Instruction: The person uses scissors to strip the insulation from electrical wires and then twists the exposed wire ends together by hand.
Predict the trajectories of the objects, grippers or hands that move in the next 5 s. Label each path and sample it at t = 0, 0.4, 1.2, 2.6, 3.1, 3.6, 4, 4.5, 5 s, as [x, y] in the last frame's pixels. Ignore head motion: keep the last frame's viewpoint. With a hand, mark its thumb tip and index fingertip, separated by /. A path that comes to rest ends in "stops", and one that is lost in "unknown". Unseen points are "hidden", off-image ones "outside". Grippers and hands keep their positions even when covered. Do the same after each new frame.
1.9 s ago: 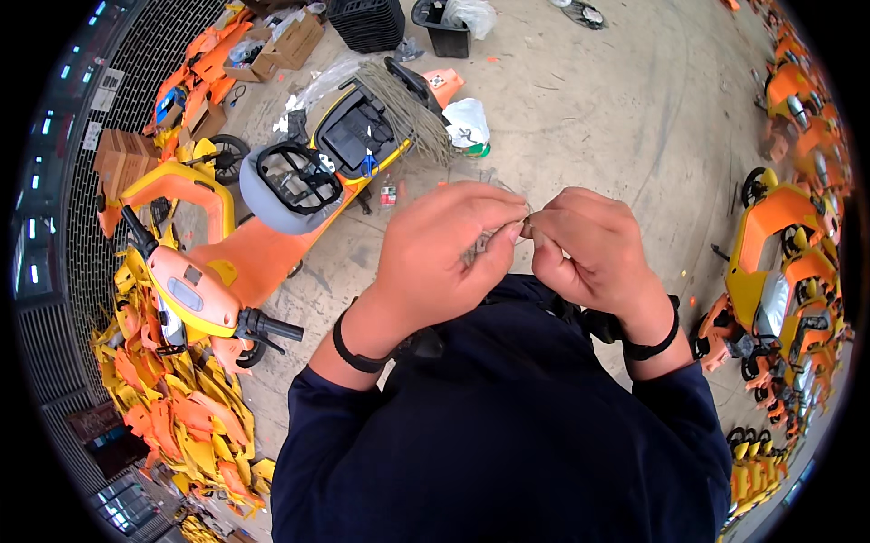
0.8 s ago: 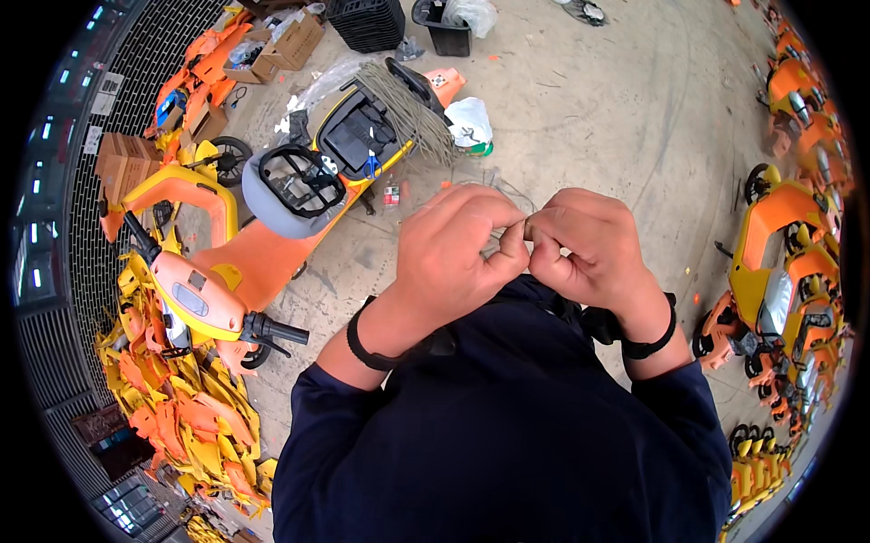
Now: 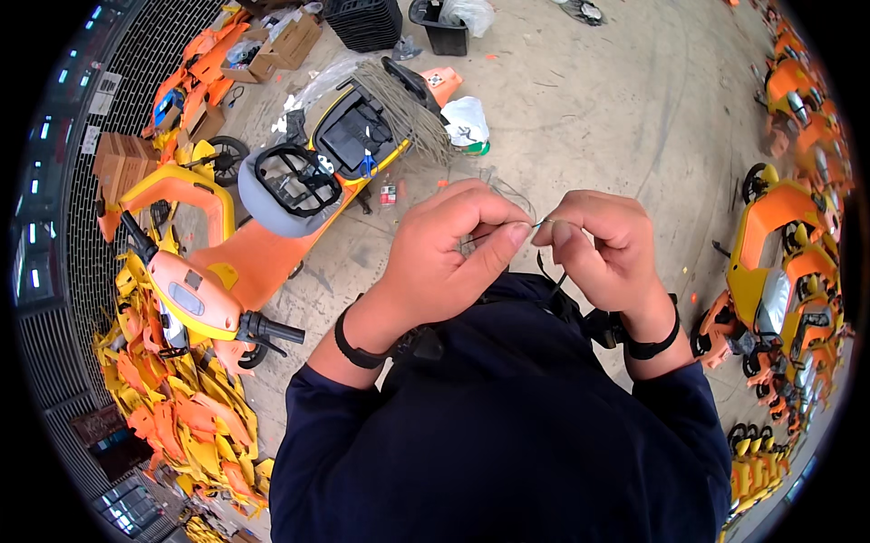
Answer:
thin grey wire: [534, 224] [526, 222] [521, 220] [514, 220] [514, 218] [514, 213] [515, 212] [515, 208] [521, 199]
left hand: [524, 236]/[522, 227] [511, 226]/[501, 224] [508, 230]/[506, 212] [502, 222]/[499, 209] [506, 220]/[504, 208] [503, 214]/[503, 205] [499, 218]/[493, 210] [501, 212]/[506, 199] [511, 207]/[504, 196]
right hand: [559, 234]/[547, 240] [548, 224]/[536, 206] [531, 229]/[524, 230] [525, 235]/[522, 221] [528, 232]/[524, 215] [525, 231]/[524, 218] [533, 234]/[529, 217] [526, 225]/[524, 209] [538, 220]/[533, 202]

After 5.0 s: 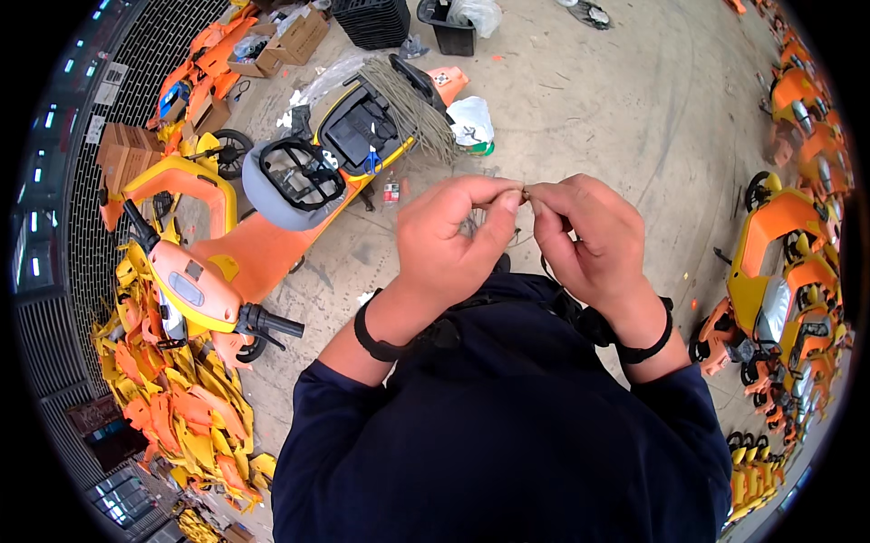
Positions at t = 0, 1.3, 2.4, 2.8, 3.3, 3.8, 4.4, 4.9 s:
thin grey wire: [525, 194] [528, 240] [534, 252] [529, 248] [530, 227] [525, 224] [530, 226] [522, 218]
left hand: [515, 202]/[508, 190] [503, 243]/[517, 229] [507, 255]/[529, 237] [506, 251]/[519, 235] [525, 238]/[521, 215] [508, 226]/[512, 216] [520, 226]/[518, 193] [508, 222]/[503, 217]
right hand: [541, 215]/[538, 197] [542, 253]/[528, 269] [547, 235]/[521, 257] [539, 253]/[530, 267] [539, 235]/[537, 226] [535, 234]/[536, 222] [547, 233]/[544, 232] [542, 230]/[537, 220]

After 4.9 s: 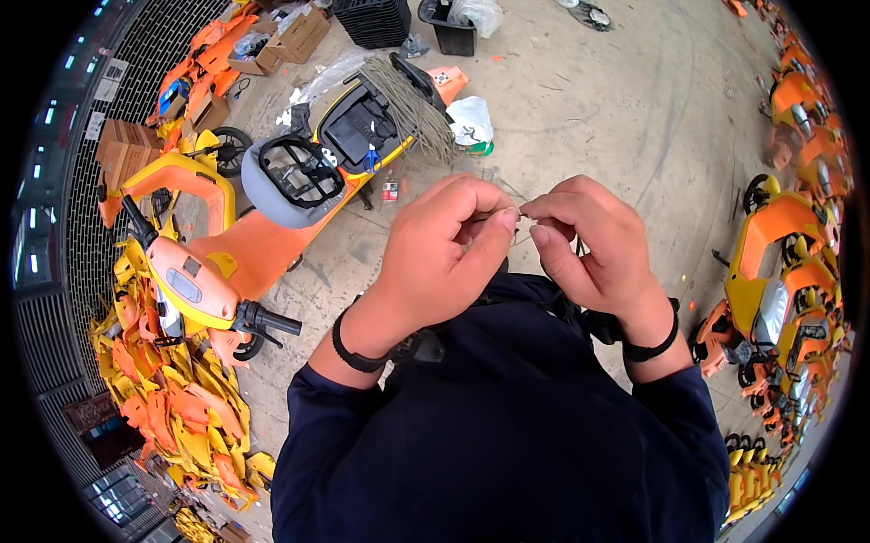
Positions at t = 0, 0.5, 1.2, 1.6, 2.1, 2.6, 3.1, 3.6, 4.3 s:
thin grey wire: [522, 216] [534, 230] [524, 212] [522, 211] [515, 221] [535, 227] [534, 228] [527, 223] [529, 218]
left hand: [508, 220]/[504, 215] [523, 230]/[518, 224] [515, 212]/[516, 191] [511, 217]/[512, 198] [510, 223]/[508, 208] [517, 230]/[522, 210] [522, 228]/[520, 217] [516, 217]/[508, 213] [519, 223]/[524, 205]
right hand: [542, 228]/[537, 218] [546, 240]/[539, 238] [537, 225]/[532, 212] [536, 223]/[529, 214] [531, 230]/[525, 218] [543, 232]/[540, 225] [550, 231]/[546, 227] [539, 241]/[534, 235] [539, 228]/[536, 221]

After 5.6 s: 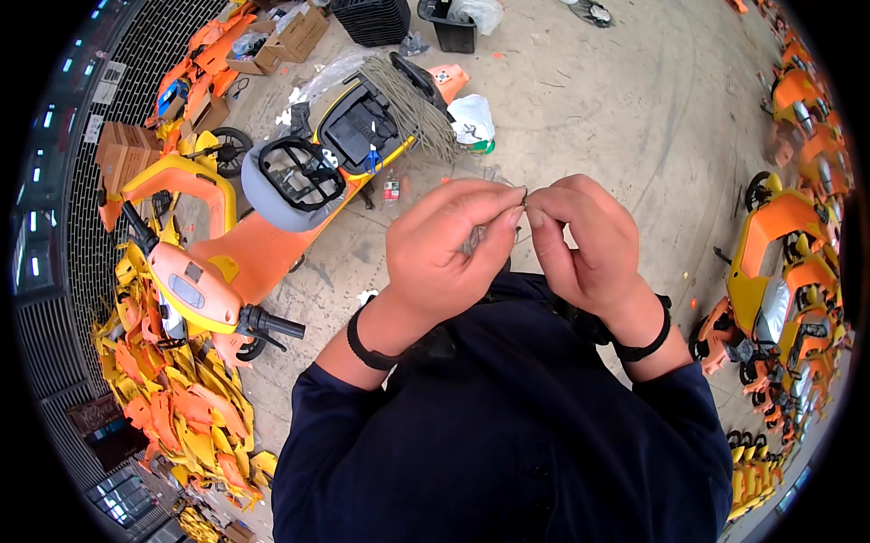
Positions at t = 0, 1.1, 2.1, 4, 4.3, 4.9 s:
thin grey wire: [525, 201] [521, 210] [522, 211] [521, 243] [522, 247] [527, 240]
left hand: [513, 212]/[517, 192] [506, 220]/[508, 206] [508, 218]/[512, 203] [518, 240]/[504, 243] [520, 251]/[509, 258] [516, 249]/[505, 263]
right hand: [536, 220]/[533, 203] [536, 227]/[533, 212] [536, 227]/[530, 209] [534, 251]/[532, 248] [527, 251]/[525, 262] [555, 236]/[545, 256]

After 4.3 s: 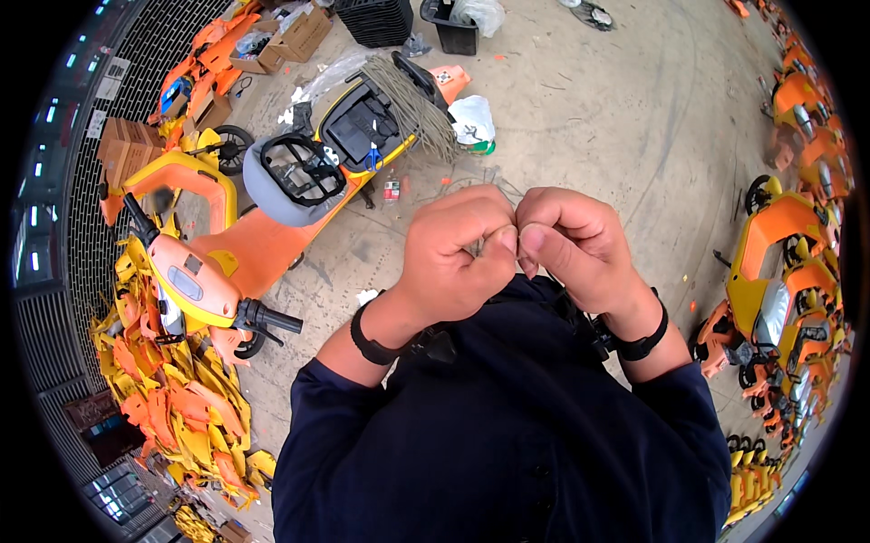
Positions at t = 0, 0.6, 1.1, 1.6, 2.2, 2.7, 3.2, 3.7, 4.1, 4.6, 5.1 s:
thin grey wire: [518, 233] [522, 225] [523, 242] [534, 242] [538, 226] [538, 222] [537, 231] [531, 220] stops
left hand: [516, 237]/[504, 244] [511, 233]/[501, 248] [521, 235]/[505, 254] [496, 224]/[497, 267] [524, 236]/[531, 208] [506, 221]/[526, 207] [499, 234]/[533, 218] [521, 228]/[524, 208] [517, 221]/[525, 202] [514, 218]/[512, 212] [516, 223]/[517, 197]
right hand: [523, 236]/[521, 249] [549, 220]/[540, 241] [527, 247]/[528, 262] [566, 226]/[567, 254] [553, 226]/[551, 239] [555, 226]/[554, 240] [543, 240]/[537, 248] [548, 243]/[541, 250] [539, 233]/[535, 229] [536, 240]/[534, 236] [541, 234]/[536, 241]

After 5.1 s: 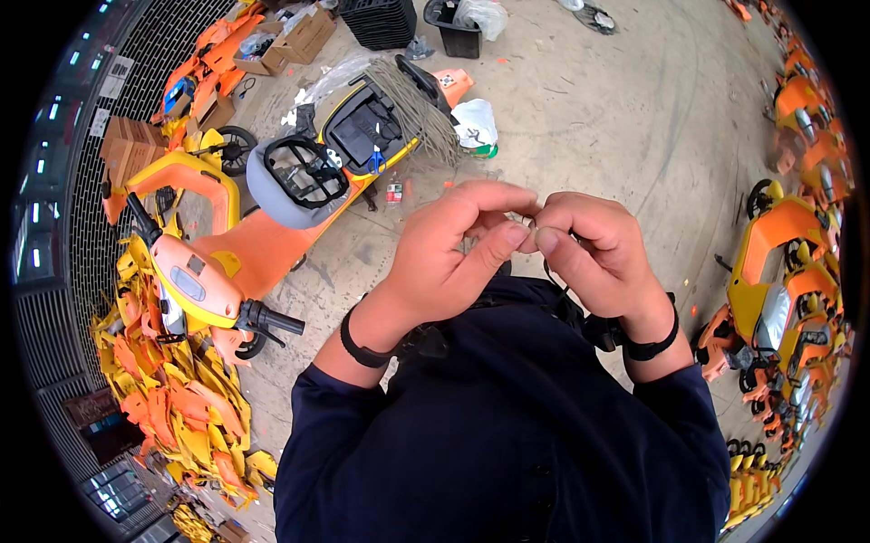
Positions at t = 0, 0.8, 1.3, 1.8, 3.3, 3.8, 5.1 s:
thin grey wire: [533, 227] [521, 231] [519, 243] [523, 237] [523, 252] [525, 265] [547, 250]
left hand: [518, 228]/[519, 202] [508, 233]/[512, 208] [502, 239]/[495, 242] [503, 242]/[510, 236] [512, 255]/[501, 256] [517, 264]/[513, 256] [538, 262]/[537, 232]
right hand: [543, 239]/[538, 246] [533, 233]/[533, 224] [534, 249]/[536, 248] [540, 250]/[540, 254] [541, 264]/[538, 270] [539, 270]/[533, 281] [571, 251]/[563, 272]

